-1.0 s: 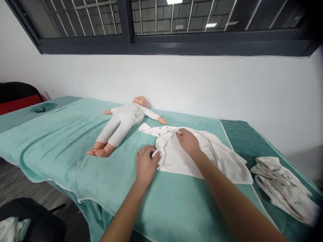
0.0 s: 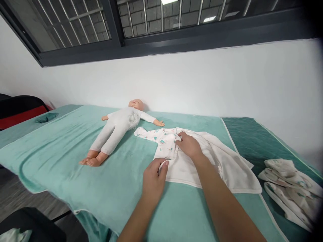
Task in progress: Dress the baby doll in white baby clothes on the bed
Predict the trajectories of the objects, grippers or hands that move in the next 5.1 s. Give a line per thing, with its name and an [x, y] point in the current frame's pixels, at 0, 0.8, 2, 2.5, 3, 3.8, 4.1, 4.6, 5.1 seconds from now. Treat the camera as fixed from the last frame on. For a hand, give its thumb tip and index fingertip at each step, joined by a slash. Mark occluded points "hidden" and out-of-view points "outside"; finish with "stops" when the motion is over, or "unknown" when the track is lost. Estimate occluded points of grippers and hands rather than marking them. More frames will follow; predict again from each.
white printed baby shirt: [197, 159] [185, 157] [185, 156] [185, 156] [185, 155] [185, 156] [186, 156] [185, 156] [183, 154]
left hand: [166, 162]/[169, 163] [147, 166]/[146, 159] [158, 166]/[163, 165] [157, 166]/[162, 165] [157, 166]/[163, 165] [157, 166]/[163, 165] [157, 166]/[163, 165] [159, 166]/[163, 164] [161, 166]/[166, 162]
right hand: [178, 140]/[178, 136] [160, 143]/[158, 135] [225, 148]/[226, 145] [245, 144]/[245, 140] [242, 155]/[250, 162] [235, 149]/[231, 144] [218, 161]/[217, 163] [231, 154]/[223, 156] [235, 152]/[230, 149]

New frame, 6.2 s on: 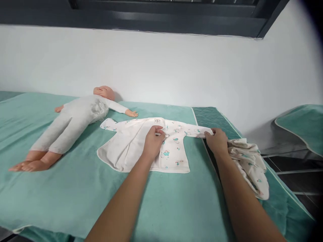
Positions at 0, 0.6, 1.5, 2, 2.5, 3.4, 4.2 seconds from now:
white printed baby shirt: [149, 145] [148, 144] [148, 143] [151, 140] [155, 140] [152, 141] [149, 149]
left hand: [164, 133]/[163, 129] [170, 137]/[166, 136] [172, 137]/[166, 134] [181, 144]/[182, 144] [191, 156]/[198, 151] [182, 145]/[187, 148] [157, 218]/[160, 187]
right hand: [206, 132]/[210, 129] [209, 129]/[210, 121] [164, 128]/[172, 135] [183, 119]/[184, 124] [188, 122]/[188, 120] [174, 128]/[172, 122] [149, 134]/[149, 127]

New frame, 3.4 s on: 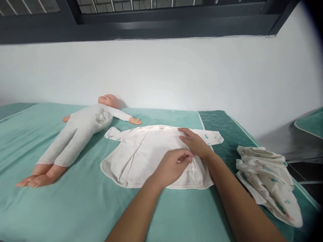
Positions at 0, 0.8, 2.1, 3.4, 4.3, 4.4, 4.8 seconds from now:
white printed baby shirt: [157, 155] [154, 161] [134, 158] [134, 158] [138, 166] stops
baby doll: [83, 129] [83, 129] [92, 132] [165, 153] [169, 157] [169, 157] [173, 157]
left hand: [190, 158]/[196, 162] outside/[168, 208] [68, 126]/[84, 131] [139, 140]/[146, 141] [131, 139]/[132, 140] [130, 139]/[129, 140] [122, 139]/[124, 141]
right hand: [181, 136]/[178, 130] [154, 143]/[154, 136] [99, 103]/[109, 105] [168, 93]/[171, 95] [138, 133]/[137, 126] [137, 132]/[137, 126] [141, 135]/[144, 131]

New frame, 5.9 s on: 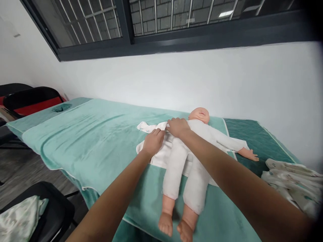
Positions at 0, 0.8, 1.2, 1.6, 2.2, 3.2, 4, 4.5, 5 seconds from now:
white printed baby shirt: [160, 152] [165, 147] [211, 166] [209, 168] [174, 133] hidden [197, 149] [211, 147] [207, 144]
baby doll: [192, 152] [191, 146] [185, 145] [180, 146] [180, 147] [179, 142] [178, 142] [176, 142] [178, 145]
left hand: [163, 135]/[164, 135] [160, 129]/[160, 131] [177, 118]/[176, 123] [185, 120]/[185, 122] [177, 150]/[175, 143] [218, 138]/[219, 134] [210, 131]/[213, 126] [207, 135]/[206, 134] [200, 122]/[200, 121]
right hand: [167, 126]/[169, 125] [214, 128]/[215, 130] [207, 127]/[204, 126] [196, 131]/[194, 125] [197, 132]/[195, 125] unknown

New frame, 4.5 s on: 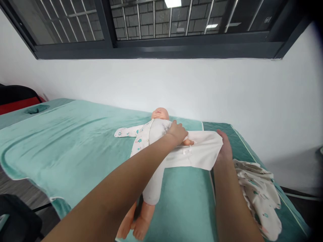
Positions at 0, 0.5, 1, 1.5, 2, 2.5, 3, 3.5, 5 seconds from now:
white printed baby shirt: [184, 151] [178, 149] [159, 145] [159, 144] [157, 144] [158, 142] [156, 144] [150, 143] [151, 146]
baby doll: [155, 147] [156, 150] [155, 154] stops
left hand: [183, 139]/[183, 138] [176, 127]/[177, 126] [172, 125]/[175, 122] [150, 123]/[151, 122] [133, 164]/[137, 157] [134, 167]/[137, 164] [129, 164]/[129, 167] [127, 164]/[130, 161] [123, 164]/[131, 157]
right hand: [211, 129]/[198, 136] [186, 133]/[186, 129] [170, 146]/[166, 138] [173, 139]/[170, 132] [181, 143]/[179, 137] [173, 171]/[178, 164] [175, 170]/[176, 173] [170, 163]/[160, 148] [153, 130]/[150, 125]

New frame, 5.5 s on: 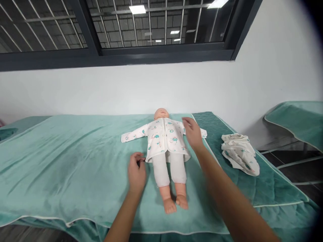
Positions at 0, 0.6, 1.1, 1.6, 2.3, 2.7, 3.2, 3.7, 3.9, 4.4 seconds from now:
white printed baby shirt: [166, 138] [166, 139] [165, 138] [165, 127] [164, 126] [164, 126] [167, 128] [167, 128] [167, 128] hidden
baby doll: [167, 148] [167, 149] [166, 149] [167, 136] [166, 135] [166, 134] [169, 137] stops
white printed baby pants: [240, 153] [240, 153] [240, 153] [240, 153] [240, 153] [240, 153] [230, 151] [231, 155] [207, 167] hidden
left hand: [141, 161]/[142, 156] [149, 133]/[154, 136] [152, 133]/[156, 135] [154, 123]/[156, 124] [147, 126]/[147, 125] [134, 127]/[131, 126] [146, 142]/[143, 134] [180, 151]/[182, 141] [205, 152]/[204, 147] unknown
right hand: [185, 124]/[182, 121] [185, 131]/[183, 137] [178, 129]/[179, 135] unknown

